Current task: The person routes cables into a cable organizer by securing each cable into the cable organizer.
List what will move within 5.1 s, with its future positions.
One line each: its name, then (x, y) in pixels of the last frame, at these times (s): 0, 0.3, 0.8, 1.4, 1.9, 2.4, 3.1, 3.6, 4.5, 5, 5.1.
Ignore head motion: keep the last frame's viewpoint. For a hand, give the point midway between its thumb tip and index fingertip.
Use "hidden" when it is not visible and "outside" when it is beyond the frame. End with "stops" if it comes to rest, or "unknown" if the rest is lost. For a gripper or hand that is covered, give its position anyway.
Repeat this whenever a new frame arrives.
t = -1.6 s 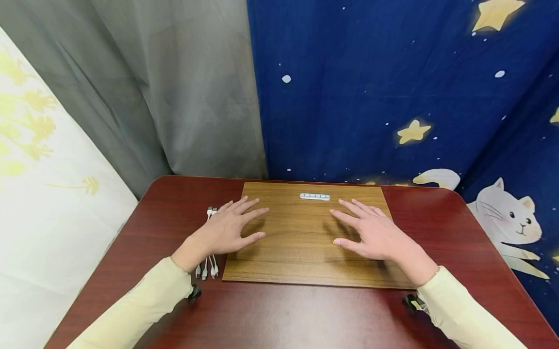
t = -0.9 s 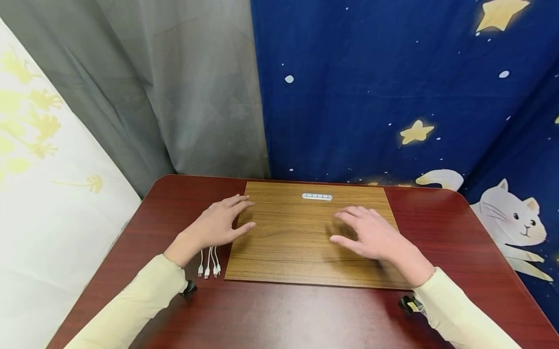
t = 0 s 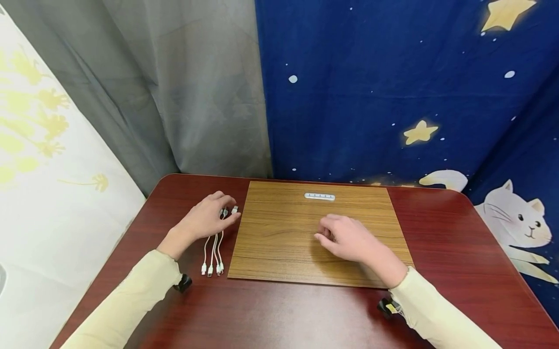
short white USB cable: (221, 239) (221, 239) (221, 239) (221, 239) (221, 239) (221, 239) (221, 239) (213, 242) (211, 239) stops
right hand: (314, 239) (303, 242) (273, 252) (247, 262) (231, 271) (223, 272) (215, 273) (216, 268) (217, 269) stops

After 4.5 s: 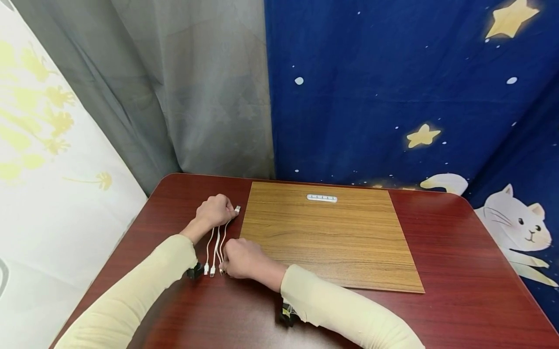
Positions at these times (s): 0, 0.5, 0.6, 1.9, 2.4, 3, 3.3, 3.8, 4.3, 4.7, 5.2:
short white USB cable: (224, 238) (225, 237) (225, 237) (231, 229) (236, 227) (238, 223) (240, 220) (244, 219) (250, 218) (255, 216) (262, 213)
left hand: (227, 214) (227, 215) (226, 215) (227, 205) (230, 200) (230, 196) (231, 194) (235, 191) (240, 189) (243, 188) (253, 186)
right hand: (220, 269) (223, 269) (224, 269) (229, 266) (236, 265) (239, 261) (242, 258) (248, 256) (253, 254) (259, 252) (266, 250)

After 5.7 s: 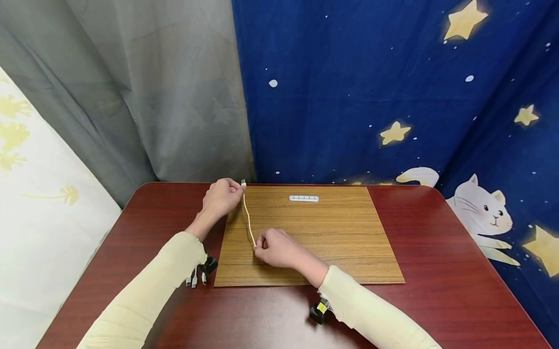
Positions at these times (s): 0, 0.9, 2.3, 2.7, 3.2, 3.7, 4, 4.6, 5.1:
short white USB cable: (249, 216) (256, 214) (270, 212) (274, 213) (278, 211) stops
left hand: (237, 189) (246, 187) (262, 185) (266, 186) (271, 186) stops
right hand: (254, 252) (261, 250) (272, 248) (274, 248) (277, 248) (280, 248) stops

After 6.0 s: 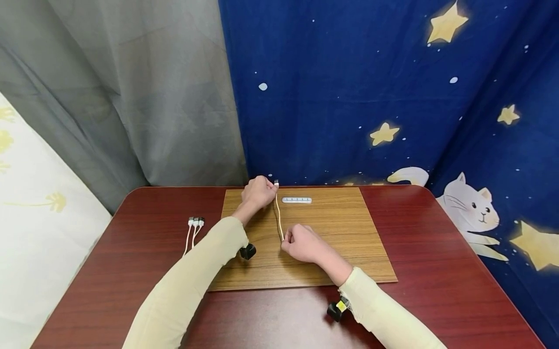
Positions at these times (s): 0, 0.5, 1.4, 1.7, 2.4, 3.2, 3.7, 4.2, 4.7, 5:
left hand: (270, 190) (271, 194) (277, 195) (278, 196) (279, 197) (281, 198) (280, 199) (280, 199) (279, 197) (275, 196)

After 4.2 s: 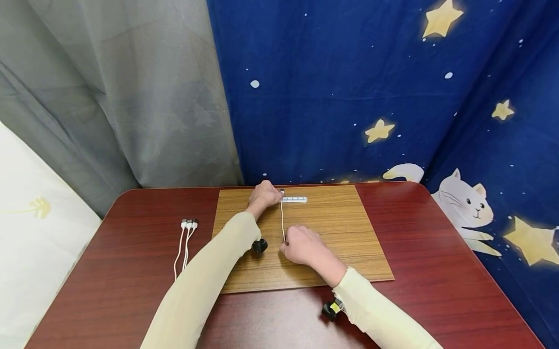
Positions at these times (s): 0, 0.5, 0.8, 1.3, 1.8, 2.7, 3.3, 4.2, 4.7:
left hand: (275, 199) (274, 197) (270, 195) (260, 194) (243, 205) (201, 212) (187, 218) (186, 221) (186, 224)
right hand: (282, 249) (285, 247) (282, 241) (272, 236) (267, 240) (247, 244) (234, 254) (206, 275) (193, 281)

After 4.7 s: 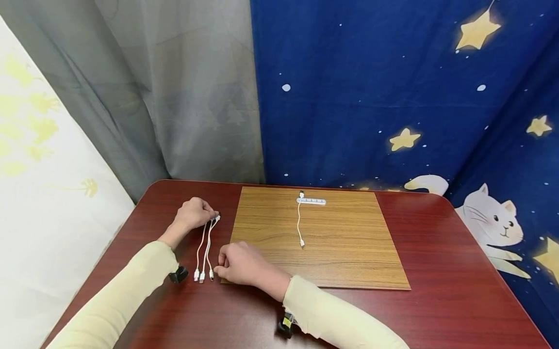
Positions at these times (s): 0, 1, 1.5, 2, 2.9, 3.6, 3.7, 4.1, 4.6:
short white USB cable: (210, 245) (210, 245) (210, 244) (212, 242) (216, 239) (224, 233) (225, 232) (232, 228) (242, 225)
left hand: (209, 216) (211, 218) (210, 219) (210, 219) (210, 214) (214, 205) (215, 203) (221, 200) (228, 196)
right hand: (214, 270) (208, 276) (208, 279) (204, 280) (217, 275) (229, 267) (231, 267) (240, 262) (251, 259)

